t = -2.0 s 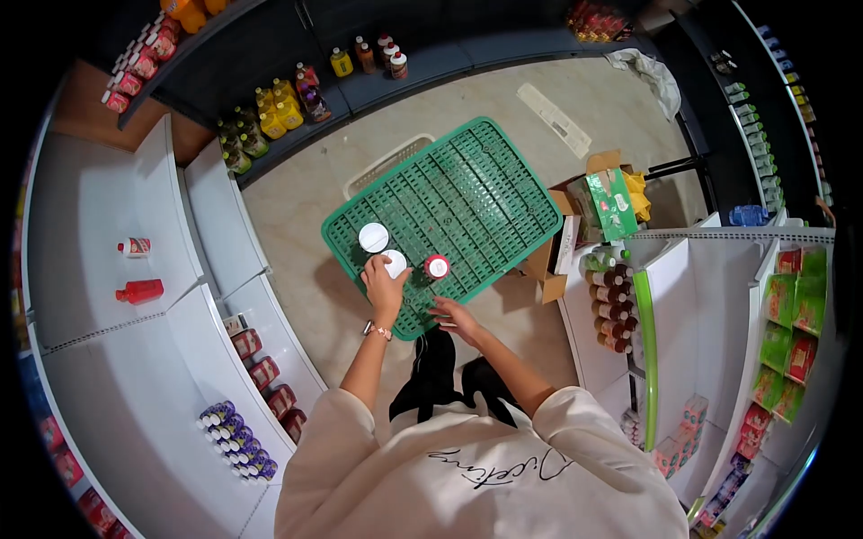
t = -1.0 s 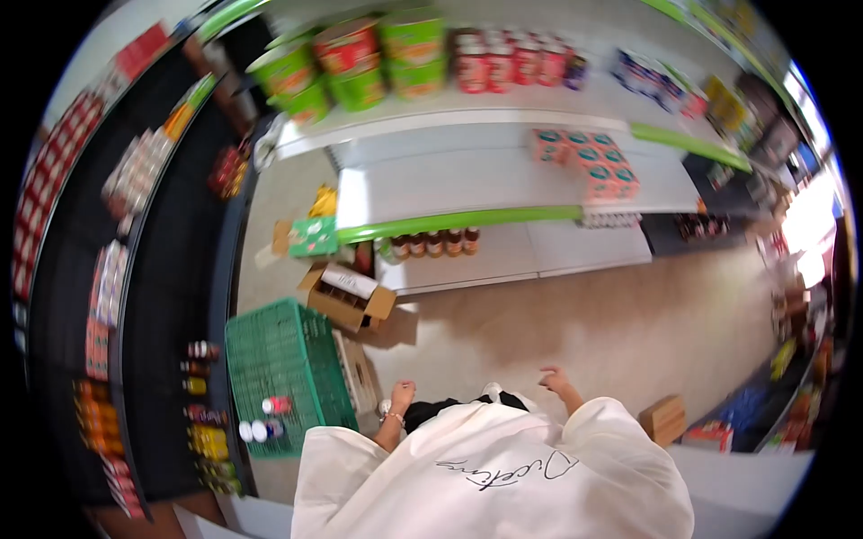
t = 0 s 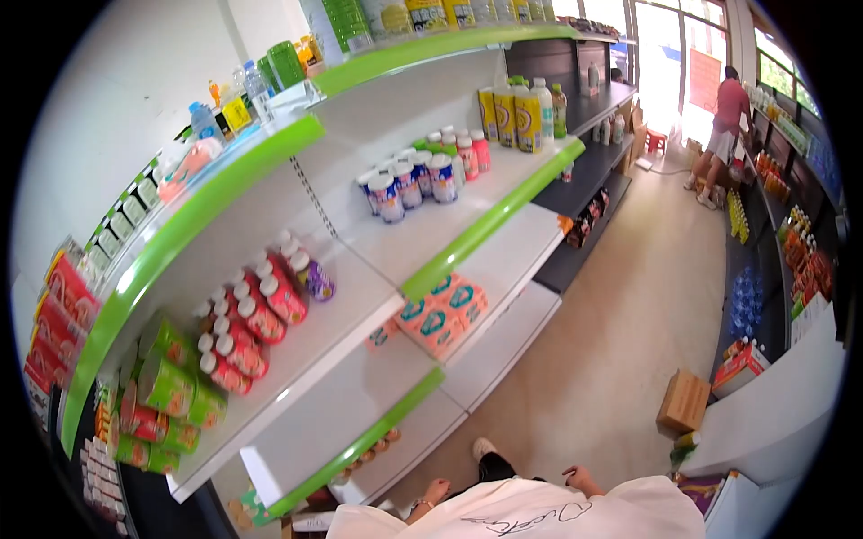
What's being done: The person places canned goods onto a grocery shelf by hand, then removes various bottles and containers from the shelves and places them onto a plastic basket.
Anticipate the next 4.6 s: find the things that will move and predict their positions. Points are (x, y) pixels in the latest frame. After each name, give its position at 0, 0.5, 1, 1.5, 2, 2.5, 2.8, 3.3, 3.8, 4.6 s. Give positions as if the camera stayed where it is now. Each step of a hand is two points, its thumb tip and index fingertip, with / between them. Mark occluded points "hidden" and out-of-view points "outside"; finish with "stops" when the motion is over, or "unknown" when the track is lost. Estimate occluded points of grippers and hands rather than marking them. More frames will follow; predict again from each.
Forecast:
blue and white cup with white lid: (442, 179) (442, 179) (442, 179) (436, 179) (434, 212) (419, 395) (435, 505) outside outside outside
left hand: (450, 478)/(452, 481) (480, 319)/(480, 312) (463, 214)/(450, 205) (447, 175)/(428, 179) (446, 212)/(419, 204) (429, 386)/(390, 415) (439, 503)/(406, 538) outside outside outside
right hand: (565, 480)/(561, 473) (481, 312)/(474, 306) (468, 207)/(464, 193) (440, 184)/(445, 161) (438, 213)/(426, 201) (427, 375)/(383, 398) (438, 502)/(389, 518) outside outside unknown

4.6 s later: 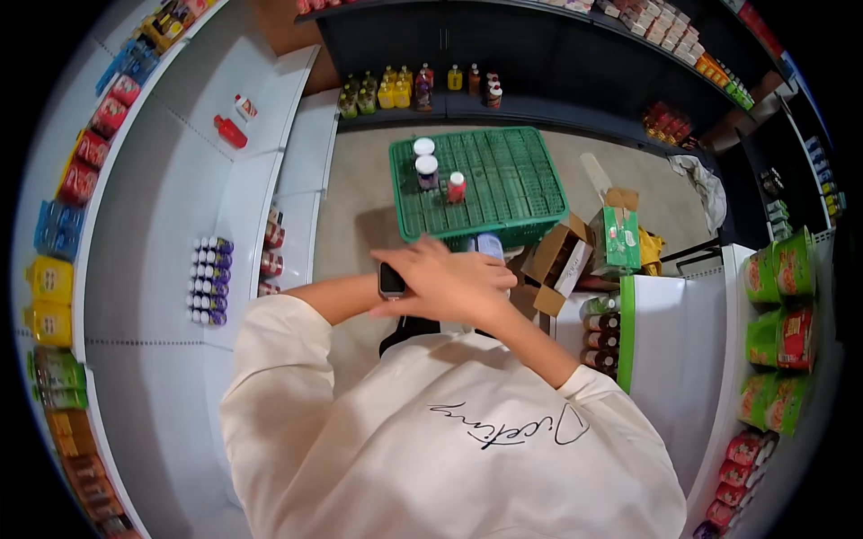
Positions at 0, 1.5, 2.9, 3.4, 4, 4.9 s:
blue and white cup with white lid: (487, 248) (409, 154) (412, 172) (431, 189) stops
left hand: (483, 307)/(500, 292) (395, 197)/(410, 188) (405, 210)/(420, 203) (426, 197)/(437, 183) (441, 178)/(419, 172) (430, 205)/(430, 198)
right hand: (376, 308)/(384, 247) (340, 155)/(327, 137) (337, 171)/(331, 153) (396, 164)/(394, 149) (434, 193)/(438, 189) (415, 148)/(410, 146)

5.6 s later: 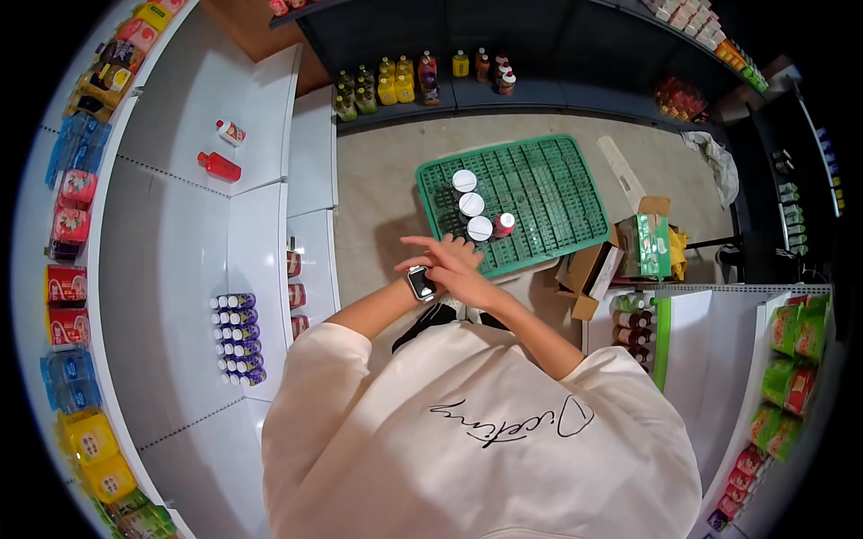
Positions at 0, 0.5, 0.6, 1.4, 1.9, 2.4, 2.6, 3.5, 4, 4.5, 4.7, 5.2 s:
left hand: (456, 277)/(457, 265) (454, 279)/(456, 266) (454, 279)/(456, 266) (454, 283)/(456, 269) (453, 288)/(455, 272) (453, 289)/(455, 272) (454, 290)/(456, 272) (457, 286)/(460, 267) (458, 288)/(460, 268) (460, 293)/(462, 272) (460, 294)/(463, 273) (463, 301)/(468, 279)
right hand: (431, 277)/(404, 241) (436, 280)/(409, 240) (436, 281)/(409, 241) (435, 292)/(404, 247) (435, 295)/(402, 251) (432, 298)/(398, 255) (429, 298)/(397, 254) (422, 294)/(397, 250) (415, 305)/(404, 254) (430, 307)/(407, 263) (420, 312)/(407, 267) (438, 302)/(419, 262)

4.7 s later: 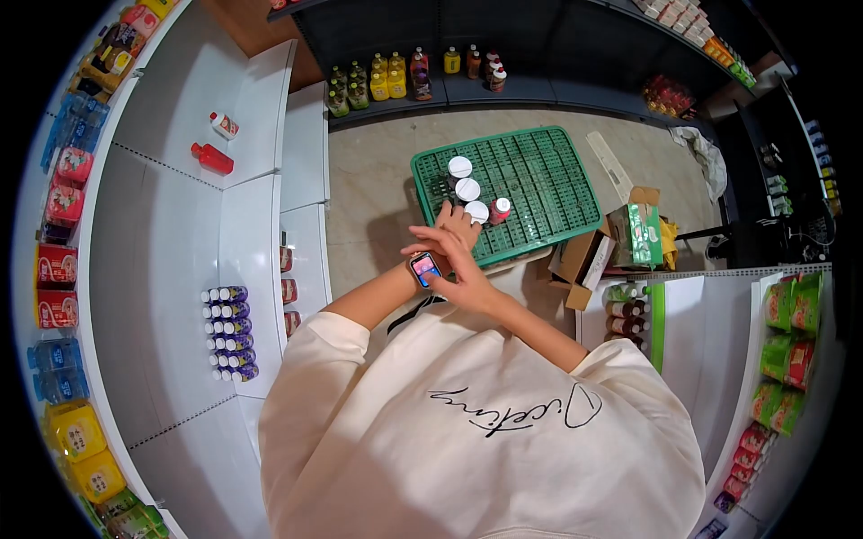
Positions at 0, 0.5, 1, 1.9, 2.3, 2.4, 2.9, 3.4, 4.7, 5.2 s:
left hand: (460, 274)/(462, 252) (463, 281)/(467, 259) (472, 338)/(484, 326) (511, 407)/(504, 401) (536, 467)/(536, 461) (543, 477)/(543, 472) outside/(622, 535) outside outside outside
right hand: (428, 277)/(415, 231) (445, 270)/(425, 229) (481, 291)/(481, 281) (549, 538)/(557, 532) outside outside unknown

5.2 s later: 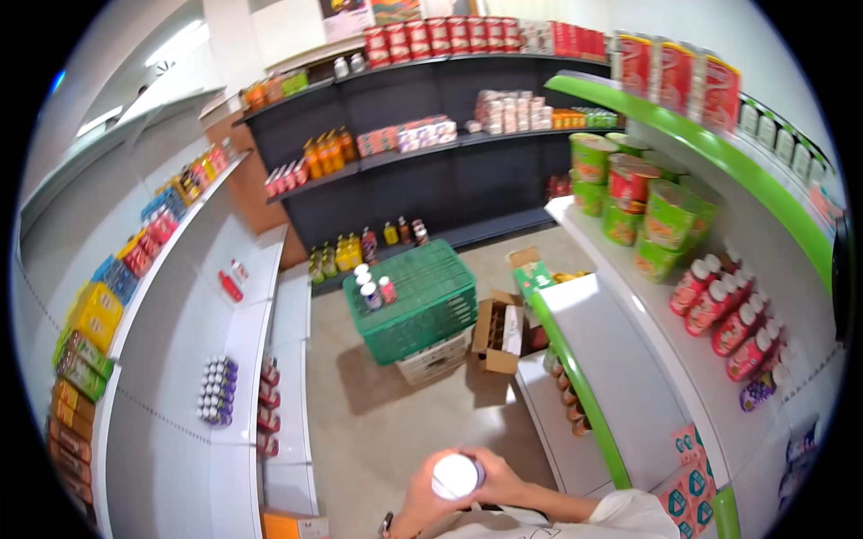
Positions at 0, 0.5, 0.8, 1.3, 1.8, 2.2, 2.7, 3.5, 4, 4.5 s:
blue and white cup with white lid: (457, 478) (390, 434) (350, 325) (365, 326) (368, 311) (376, 308) stops
left hand: (480, 492)/(455, 452) (396, 424)/(372, 406) (355, 316)/(336, 300) (367, 318)/(356, 316) (367, 306)/(358, 304) (373, 301)/(368, 297) (363, 303)/(363, 303) (392, 397)/(392, 401) (352, 506)/(361, 517) (347, 512)/(347, 530)
right hand: (457, 493)/(459, 450) (383, 451)/(388, 422) (341, 340)/(349, 320) (363, 327)/(365, 312) (366, 305)/(371, 303) (373, 300)/(384, 301) (375, 298)/(382, 305) (398, 530)/(399, 531) (359, 516)/(360, 518) outside

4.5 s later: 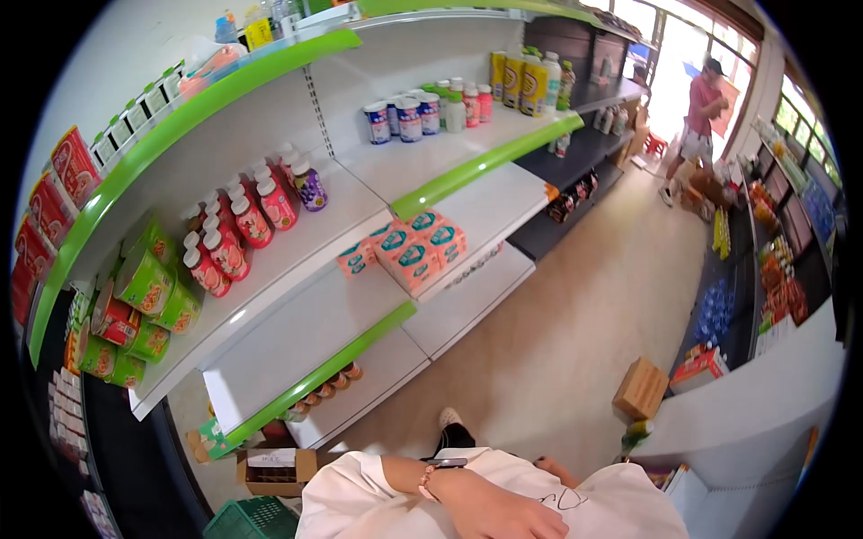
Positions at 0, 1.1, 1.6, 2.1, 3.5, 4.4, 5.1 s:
blue and white cup with white lid: (409, 120) (409, 120) (408, 112) (409, 142) hidden hidden outside
left hand: outside (488, 190)/(490, 188) (420, 117)/(395, 100) (431, 136)/(395, 129) (487, 436)/(453, 405) (527, 510)/(510, 492) outside
right hand: (530, 462)/(532, 463) (440, 202)/(429, 201) (419, 120)/(417, 108) (417, 165)/(404, 144) unknown

